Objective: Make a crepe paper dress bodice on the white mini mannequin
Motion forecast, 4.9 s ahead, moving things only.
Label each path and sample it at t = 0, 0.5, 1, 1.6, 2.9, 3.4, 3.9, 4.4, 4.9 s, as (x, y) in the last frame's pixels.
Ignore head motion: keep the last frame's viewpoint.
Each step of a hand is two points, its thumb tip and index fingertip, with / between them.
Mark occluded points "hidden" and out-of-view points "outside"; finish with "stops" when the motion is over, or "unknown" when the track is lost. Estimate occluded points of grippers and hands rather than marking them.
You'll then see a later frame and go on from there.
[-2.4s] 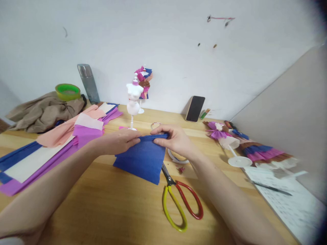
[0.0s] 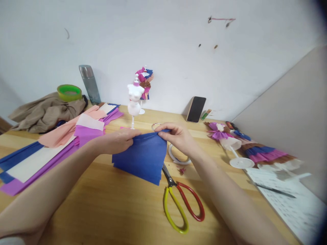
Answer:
blue pleated crepe paper sheet: (142, 157) (143, 156) (143, 157) (142, 155) (140, 153) (140, 156) (137, 147) (135, 146) (131, 149)
left hand: (131, 140)/(142, 143) (143, 131)/(140, 141) (139, 135)/(138, 138) (139, 133)/(128, 136) (127, 126)/(125, 129) (133, 143)/(141, 134) (127, 127)/(131, 120) (131, 130)/(132, 125) (136, 128)/(139, 121)
right hand: (157, 134)/(155, 133) (160, 132)/(159, 134) (159, 133)/(152, 130) (160, 130)/(160, 132) (160, 130)/(162, 131) (158, 133)/(160, 136) (159, 128)/(163, 131) (155, 133)/(160, 135) (150, 139)/(153, 141)

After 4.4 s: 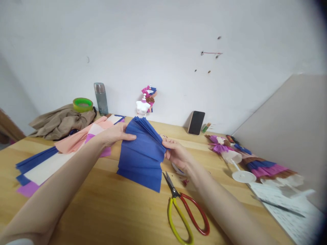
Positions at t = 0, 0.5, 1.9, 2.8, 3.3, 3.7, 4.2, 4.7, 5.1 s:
blue pleated crepe paper sheet: (142, 154) (138, 156) (124, 139) (127, 132) (126, 132) (127, 133) (128, 135) (140, 131) (140, 124)
white mini mannequin: (142, 111) (142, 111) (142, 111) (146, 100) (148, 100) (146, 100) (146, 102) (161, 121) (164, 132)
left hand: (139, 139)/(139, 135) (145, 137)/(146, 131) (118, 122)/(118, 125) (123, 111)/(125, 112) (127, 109)/(128, 110) (129, 108)/(129, 109) (133, 107)/(135, 108) unknown
right hand: (160, 143)/(164, 145) (156, 148)/(158, 151) (140, 133)/(143, 136) (145, 119)/(145, 115) (141, 117)/(140, 113) (139, 115)/(136, 110) (135, 118)/(135, 111) (149, 114)/(150, 111) (156, 120)/(157, 116)

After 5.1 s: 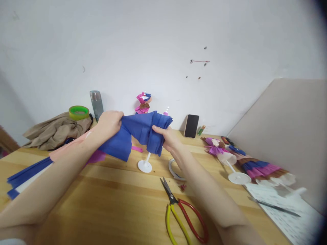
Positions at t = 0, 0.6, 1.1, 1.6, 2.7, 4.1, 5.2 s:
white mini mannequin: (156, 140) (156, 142) (153, 142) (153, 143) (147, 140) (143, 142) (149, 139)
left hand: (120, 121)/(122, 122) (153, 133)/(153, 134) (157, 138)/(153, 134) (159, 139)/(152, 135) (157, 133)/(154, 125) (154, 127)/(152, 125) (159, 129)/(157, 128)
right hand: (151, 127)/(152, 122) (152, 125)/(154, 124) (152, 123)/(152, 127) (151, 127)/(148, 126) (156, 125)/(156, 126) (157, 124)/(155, 125) (148, 130)/(154, 130)

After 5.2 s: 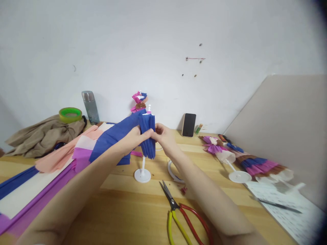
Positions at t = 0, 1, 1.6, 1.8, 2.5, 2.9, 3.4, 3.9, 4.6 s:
blue pleated crepe paper sheet: (127, 134) (107, 138) (116, 152) (116, 151) (115, 153) (114, 155) (114, 155) (113, 153) (118, 152)
white mini mannequin: (146, 142) (151, 133) (148, 133) (149, 134) (149, 136) (147, 145) (152, 138) (157, 133) (158, 132)
left hand: (157, 130)/(154, 129) (105, 110)/(107, 109) (126, 145)/(132, 134) (129, 145)/(135, 133) unknown
right hand: (145, 131)/(151, 132) (149, 131)/(152, 127) (145, 133)/(149, 129) (146, 133)/(149, 130) (145, 134)/(148, 131) (148, 131)/(140, 134) (153, 135)/(144, 138) (151, 130)/(150, 127) (149, 132)/(154, 125)

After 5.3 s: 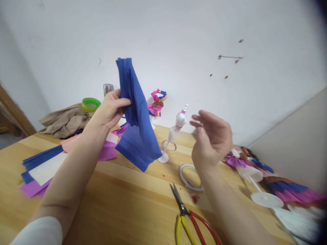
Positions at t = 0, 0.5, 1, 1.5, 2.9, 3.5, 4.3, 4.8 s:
blue pleated crepe paper sheet: (137, 122) (117, 160) (141, 150) (159, 139) (165, 143) (141, 133) (130, 126) (150, 133)
left hand: (134, 100)/(133, 97) (111, 77)/(111, 92) (128, 104)/(129, 102) (127, 109)/(126, 107) (154, 124)/(153, 119) (136, 107)/(133, 106) (135, 115)/(136, 113) (158, 126)/(156, 125)
right hand: (197, 127)/(202, 115) (150, 144)/(143, 142) (158, 156)/(156, 155) (177, 145)/(179, 148) (175, 142)/(175, 146) (156, 150)/(152, 143) (157, 147)/(154, 141) (161, 144)/(160, 147)

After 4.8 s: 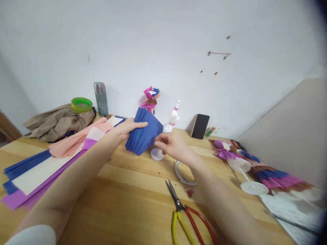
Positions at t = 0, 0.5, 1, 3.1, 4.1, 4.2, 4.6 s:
blue pleated crepe paper sheet: (143, 132) (149, 136) (147, 137) (125, 142) stops
white mini mannequin: (169, 127) (169, 127) (167, 130) (155, 136) (155, 132) stops
small purple crepe paper piece: (90, 144) (90, 144) (90, 144) hidden (149, 155) (149, 157) (150, 175)
left hand: (151, 124)/(149, 123) (153, 126)/(153, 128) (145, 127)/(146, 124) unknown
right hand: (155, 143)/(154, 146) (167, 153)/(179, 158) (161, 146)/(162, 145) (147, 151)/(149, 155) (150, 156)/(161, 162) (148, 157)/(161, 163) (150, 152)/(161, 162)

